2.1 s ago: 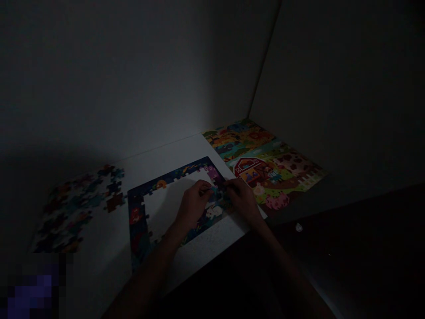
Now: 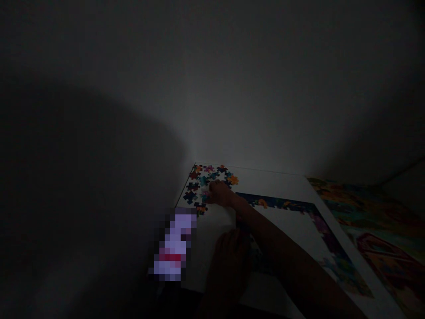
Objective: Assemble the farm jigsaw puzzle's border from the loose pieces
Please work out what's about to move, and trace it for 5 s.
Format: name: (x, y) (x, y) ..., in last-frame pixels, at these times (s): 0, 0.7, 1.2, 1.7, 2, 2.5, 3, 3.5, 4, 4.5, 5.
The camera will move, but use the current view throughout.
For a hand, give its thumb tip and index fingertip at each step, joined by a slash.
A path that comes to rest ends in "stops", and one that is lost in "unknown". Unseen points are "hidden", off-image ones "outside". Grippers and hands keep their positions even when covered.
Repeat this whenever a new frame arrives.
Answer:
pink and purple jigsaw piece: (209, 169) hidden hidden hidden (228, 184) (295, 217) (291, 217) (289, 217) (290, 217) (293, 218) (301, 217)
right hand: (208, 199)/(210, 194) (204, 170)/(209, 164) (202, 168)/(208, 165) (203, 168)/(207, 164) (231, 184)/(230, 176) (315, 200)/(306, 196) (308, 204)/(301, 201) stops

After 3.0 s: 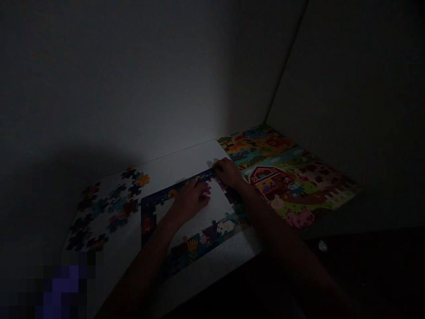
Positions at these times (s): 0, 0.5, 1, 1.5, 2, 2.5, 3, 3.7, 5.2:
pink and purple jigsaw piece: (207, 190) (205, 190) (206, 189) (210, 188) (214, 184) stops
left hand: (205, 197)/(206, 187) (204, 202)/(202, 188) (204, 198)/(204, 188) (209, 195)/(208, 184) (213, 189)/(213, 183) (216, 191)/(218, 186) (212, 190)/(212, 179) (211, 189)/(213, 185) (165, 236)/(158, 217)

